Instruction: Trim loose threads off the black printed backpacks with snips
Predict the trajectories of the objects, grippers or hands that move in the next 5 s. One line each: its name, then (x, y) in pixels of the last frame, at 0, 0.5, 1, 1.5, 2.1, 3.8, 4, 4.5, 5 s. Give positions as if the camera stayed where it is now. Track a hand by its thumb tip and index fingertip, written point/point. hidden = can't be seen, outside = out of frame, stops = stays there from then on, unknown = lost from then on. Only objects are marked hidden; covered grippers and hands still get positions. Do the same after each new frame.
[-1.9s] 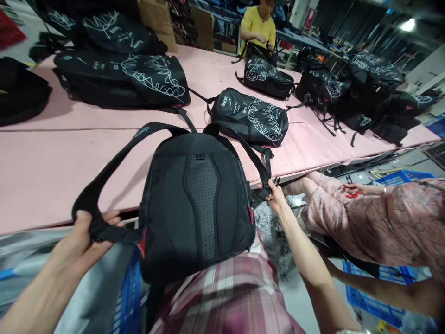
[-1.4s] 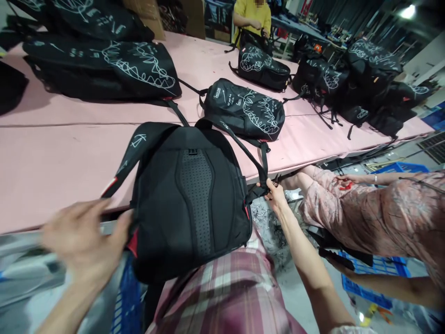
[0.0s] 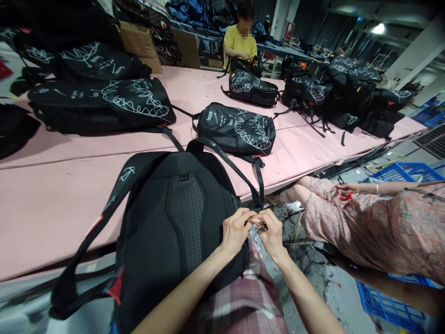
black printed backpack: (182, 228) (181, 230) (182, 230) (182, 230) (182, 227) (176, 230) (184, 223) stops
black thread snips: (264, 225) (266, 222) (266, 219) (267, 221) (267, 206) (270, 207) (271, 216) (246, 280) (251, 276)
left hand: (251, 218)/(257, 216) (253, 208)/(255, 211) (254, 209)/(254, 214) (253, 210)/(254, 215) (245, 208)/(248, 208) (66, 268)/(43, 259) (156, 255)/(157, 247) (93, 305)/(102, 315) (136, 289)/(146, 288)
right hand: (258, 219)/(253, 220) (266, 224)/(267, 220) (265, 220)/(265, 219) (265, 221)/(265, 218) (260, 207)/(262, 215) (261, 209)/(266, 206) (262, 216)/(267, 206) (240, 278)/(244, 277) (247, 276)/(245, 277)

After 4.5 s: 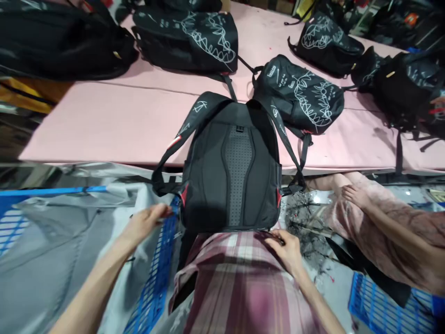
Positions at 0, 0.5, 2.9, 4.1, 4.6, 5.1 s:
black printed backpack: (234, 167) (236, 170) (273, 144) (245, 161) (248, 161) (239, 167)
black thread snips: (275, 238) (280, 236) (343, 178) (302, 191) (302, 192) (297, 195)
left hand: (173, 200)/(176, 209) (196, 204)/(200, 206) (192, 121)/(212, 139) (175, 177)/(183, 178) (225, 185)/(222, 177) (213, 179)/(215, 172)
right hand: (271, 233)/(272, 234) (277, 235)/(274, 234) (329, 169)/(321, 170) (295, 188)/(293, 186) (290, 188)/(293, 185) (288, 193)/(291, 192)

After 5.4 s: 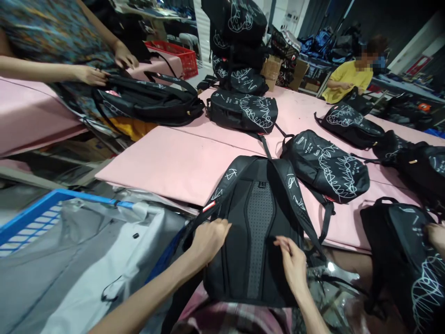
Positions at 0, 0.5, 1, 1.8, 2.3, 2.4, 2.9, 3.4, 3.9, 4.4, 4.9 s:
black printed backpack: (256, 232) (259, 232) (256, 245) (258, 243) (258, 243) (258, 241) (261, 238) (262, 236) (261, 238) (262, 235) (259, 237)
black thread snips: (275, 240) (275, 188) (270, 222) (275, 222) (276, 224) (276, 223) (280, 215) (295, 196) (275, 193) (275, 195) hidden
left hand: (232, 225)/(230, 230) (261, 185)/(262, 184) (255, 213)/(260, 215) (255, 199)/(270, 193) (271, 202)/(274, 201) (272, 203)/(275, 203) (274, 200)/(276, 202) (266, 195)/(266, 196) (265, 195)/(266, 193) (263, 193)/(264, 195) (253, 211)/(259, 212)
right hand: (282, 242)/(277, 240) (284, 188)/(276, 186) (277, 215)/(269, 213) (282, 218)/(271, 214) (283, 218)/(273, 214) (283, 217)/(273, 214) (288, 211)/(278, 207) (292, 199)/(292, 190) (275, 194)/(275, 196) (277, 197)/(275, 193) (271, 204)/(271, 203)

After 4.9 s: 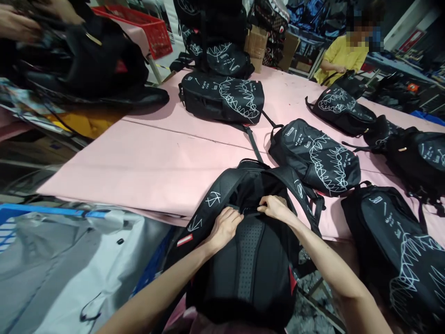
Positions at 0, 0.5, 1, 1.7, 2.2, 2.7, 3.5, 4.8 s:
black printed backpack: (245, 249) (243, 247) (244, 252) (245, 251) (246, 252) (243, 251) (249, 254) (247, 260)
black thread snips: hidden hidden hidden hidden hidden hidden (270, 215) (267, 226)
left hand: (238, 220)/(245, 219) (239, 215)/(243, 216) (246, 205)/(250, 206) (249, 204)/(252, 207) (245, 204)/(248, 205) (247, 204)/(249, 206) (260, 195)/(257, 201) (236, 214)/(247, 211)
right hand: (259, 209)/(259, 207) (255, 208)/(254, 206) (257, 207)/(257, 205) (259, 207)/(259, 205) (259, 207)/(259, 206) (254, 207)/(255, 208) (274, 212)/(272, 216) (275, 222)/(268, 219)

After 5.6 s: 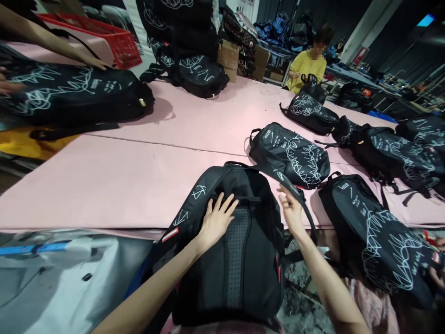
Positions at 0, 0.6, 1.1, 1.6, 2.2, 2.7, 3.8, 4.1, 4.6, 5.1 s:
black printed backpack: (233, 246) (237, 246) (234, 248) (234, 242) (234, 241) (231, 215) (232, 210) stops
black thread snips: (283, 197) (301, 228) (296, 192) (295, 193) (289, 203) (255, 178) (247, 160) (240, 160) stops
left hand: (229, 215)/(237, 201) (173, 243)/(177, 224) (183, 182)/(200, 191) (179, 184)/(201, 192) (220, 179)/(229, 176) (232, 162)/(233, 166) (229, 162)/(229, 165) stops
right hand: (280, 195)/(277, 188) (294, 223)/(295, 207) (286, 188)/(281, 187) (286, 189)/(279, 191) (282, 203)/(287, 194) (252, 177)/(257, 165) (250, 163)/(253, 161) (241, 161)/(245, 162) (238, 161)/(242, 161) (239, 160)/(242, 162)

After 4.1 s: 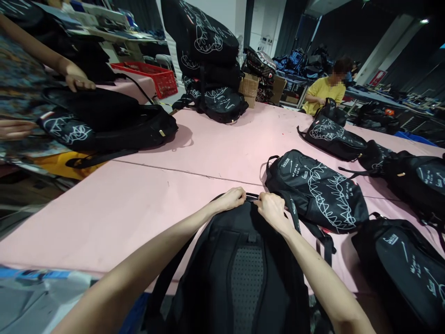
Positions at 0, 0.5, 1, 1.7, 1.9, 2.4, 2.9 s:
black printed backpack: (243, 271) (242, 270) (244, 270) (247, 290) (250, 292) (247, 315) outside
black thread snips: (256, 199) (254, 197) (253, 196) (311, 214) (311, 244) (279, 307) (335, 307)
left hand: (243, 199)/(244, 202) (243, 198)/(244, 202) (243, 198)/(244, 201) (275, 231)/(278, 233) (273, 234)/(277, 234) (262, 245)/(263, 248) outside
right hand: (258, 201)/(262, 202) (254, 200)/(258, 199) (255, 199)/(258, 200) (309, 207)/(304, 201) (305, 248)/(304, 236) (276, 308)/(274, 279) (321, 302)/(315, 290)

